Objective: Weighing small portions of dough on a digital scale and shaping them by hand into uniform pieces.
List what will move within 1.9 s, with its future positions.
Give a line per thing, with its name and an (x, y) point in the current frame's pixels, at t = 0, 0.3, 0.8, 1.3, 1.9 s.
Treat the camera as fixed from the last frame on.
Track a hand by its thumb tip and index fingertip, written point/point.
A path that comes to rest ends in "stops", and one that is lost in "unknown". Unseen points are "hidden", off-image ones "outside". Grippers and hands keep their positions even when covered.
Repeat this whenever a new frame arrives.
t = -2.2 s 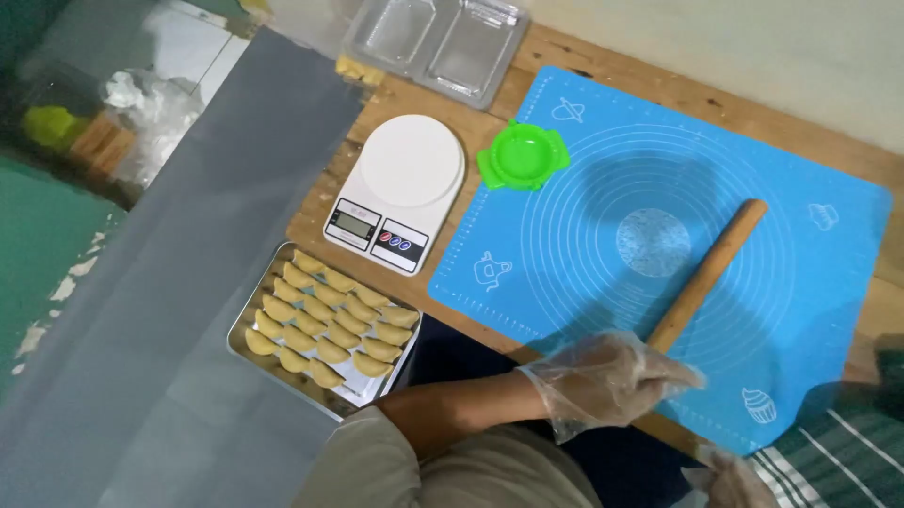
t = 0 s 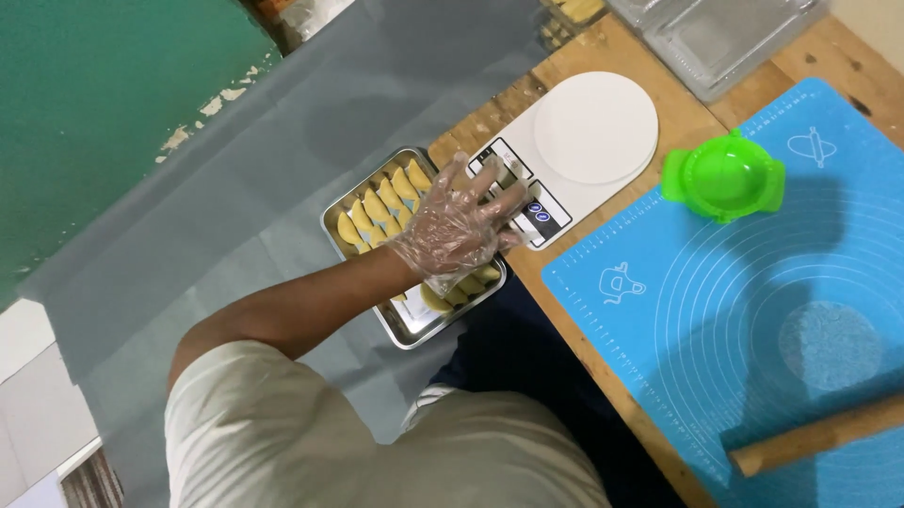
small yellow dough piece: hidden hidden hidden (836, 311) (723, 303)
left hand: (525, 236)/(541, 188) (521, 237)/(537, 200) (508, 229)/(521, 190) (654, 356)/(673, 321) (720, 321)/(723, 291)

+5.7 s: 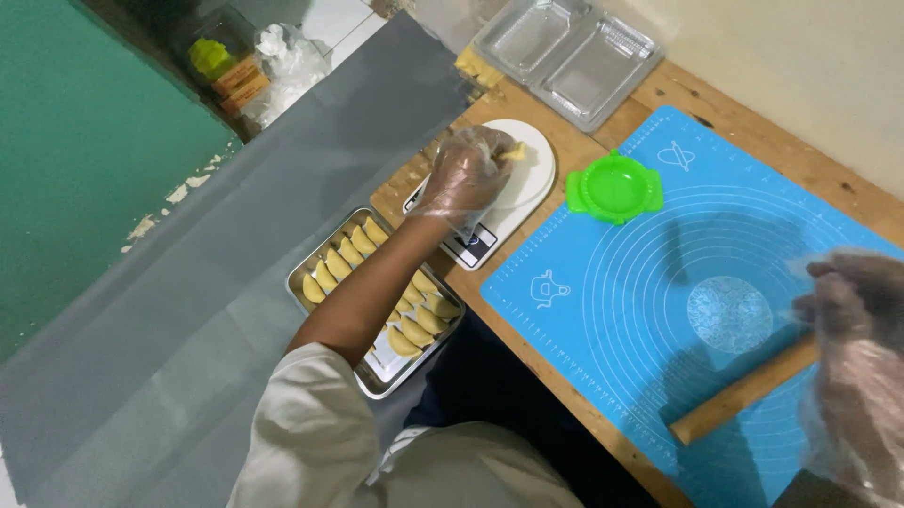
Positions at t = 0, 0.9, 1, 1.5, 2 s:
small yellow dough piece: (517, 152) (606, 302) (598, 296) (592, 307) (573, 311)
left hand: (509, 166)/(511, 155) (610, 315)/(620, 291) (607, 316)/(617, 295) (594, 311)/(616, 290) (592, 317)/(593, 295)

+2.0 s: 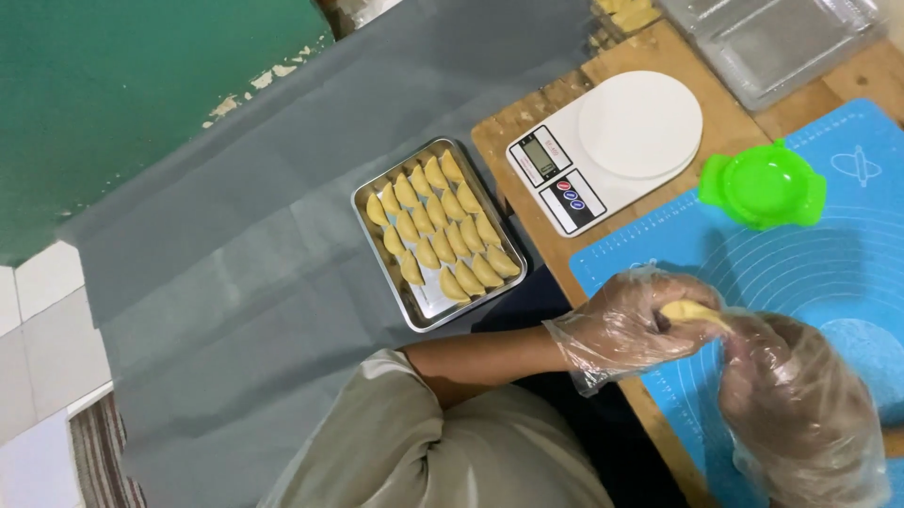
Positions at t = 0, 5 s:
small yellow dough piece: (689, 312) (713, 167)
left hand: (717, 326)/(726, 302) (713, 184)/(727, 157)
right hand: (732, 334)/(723, 315) outside

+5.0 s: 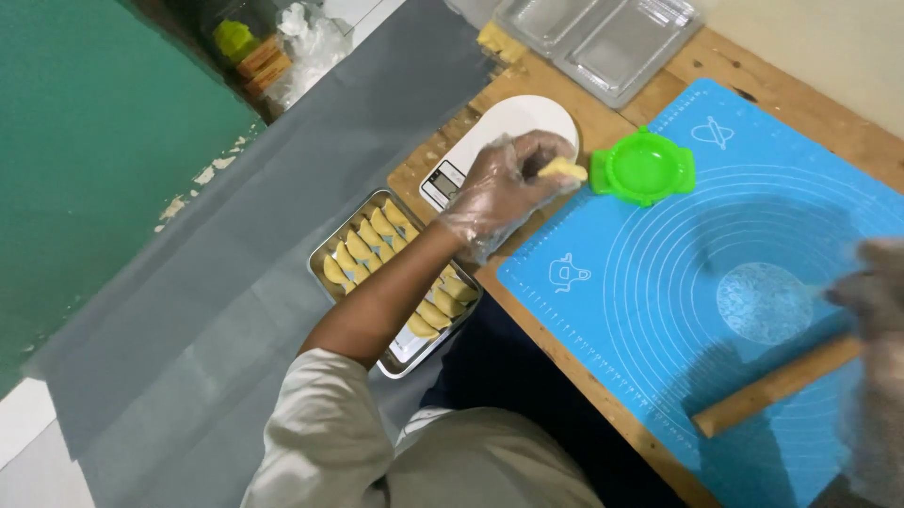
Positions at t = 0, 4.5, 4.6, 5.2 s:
small yellow dough piece: (564, 169) (544, 135) stops
left hand: (569, 184)/(571, 159) (793, 473)/(809, 426) (818, 499)/(810, 427) outside
right hand: (824, 293)/(836, 257) outside outside outside

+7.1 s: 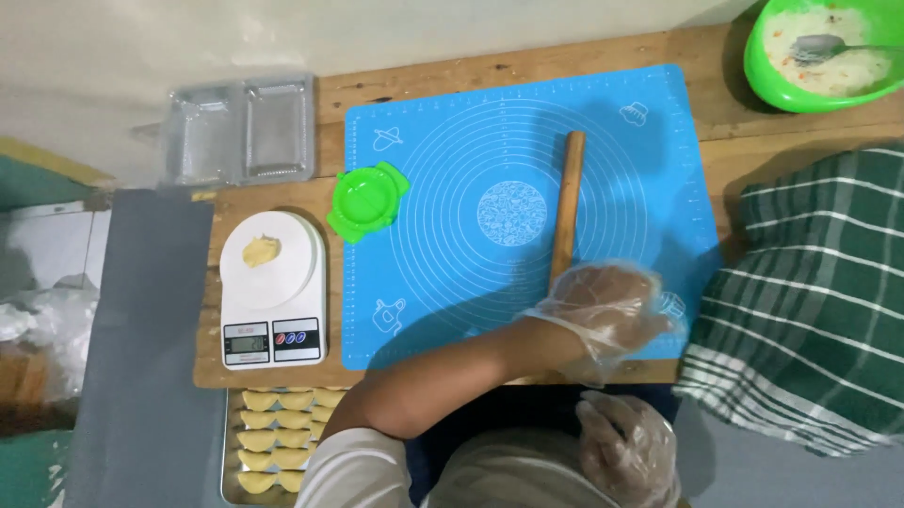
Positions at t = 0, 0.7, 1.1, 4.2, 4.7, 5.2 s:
small yellow dough piece: (260, 251) (260, 251) (275, 236) (255, 257) (255, 257) (254, 246)
wooden rolling pin: (565, 226) (667, 178) hidden hidden hidden hidden
left hand: (682, 318)/(659, 284) (310, 259)/(288, 254) (280, 244)/(257, 226) (152, 243)/(145, 234) (223, 251)/(219, 232) (246, 256)/(259, 235)
right hand: (597, 419)/(585, 404) (655, 268)/(653, 209) unknown

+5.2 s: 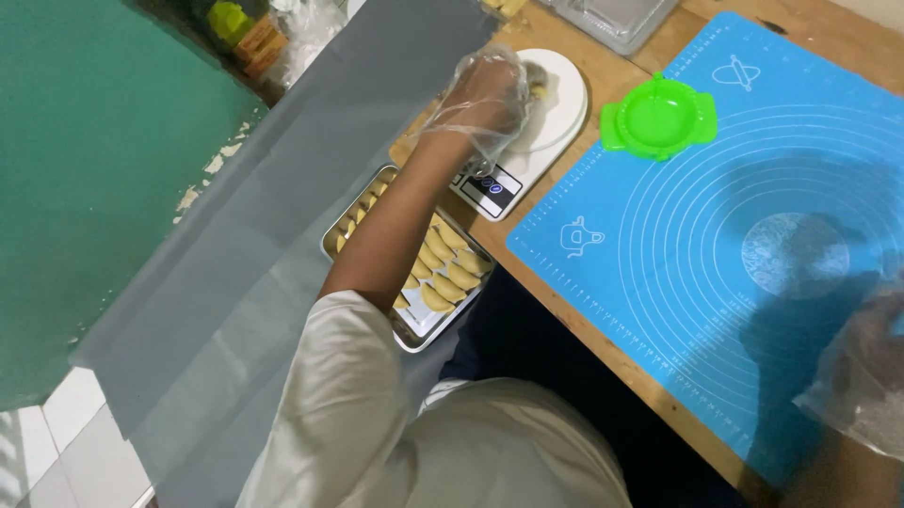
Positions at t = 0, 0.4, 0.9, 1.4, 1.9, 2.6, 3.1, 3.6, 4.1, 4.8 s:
small yellow dough piece: (537, 90) (630, 85) (870, 269) (815, 272) (807, 274) (819, 261) (835, 268) (822, 264) (776, 179) (790, 183)
left hand: (522, 93)/(544, 84) (630, 76)/(634, 72) (893, 259)/(895, 256) (821, 260)/(806, 258) (831, 256)/(813, 258) (820, 257)/(815, 248) (830, 247)/(831, 245) (859, 241)/(878, 235) (833, 181)/(817, 183) (844, 199)/(839, 161)

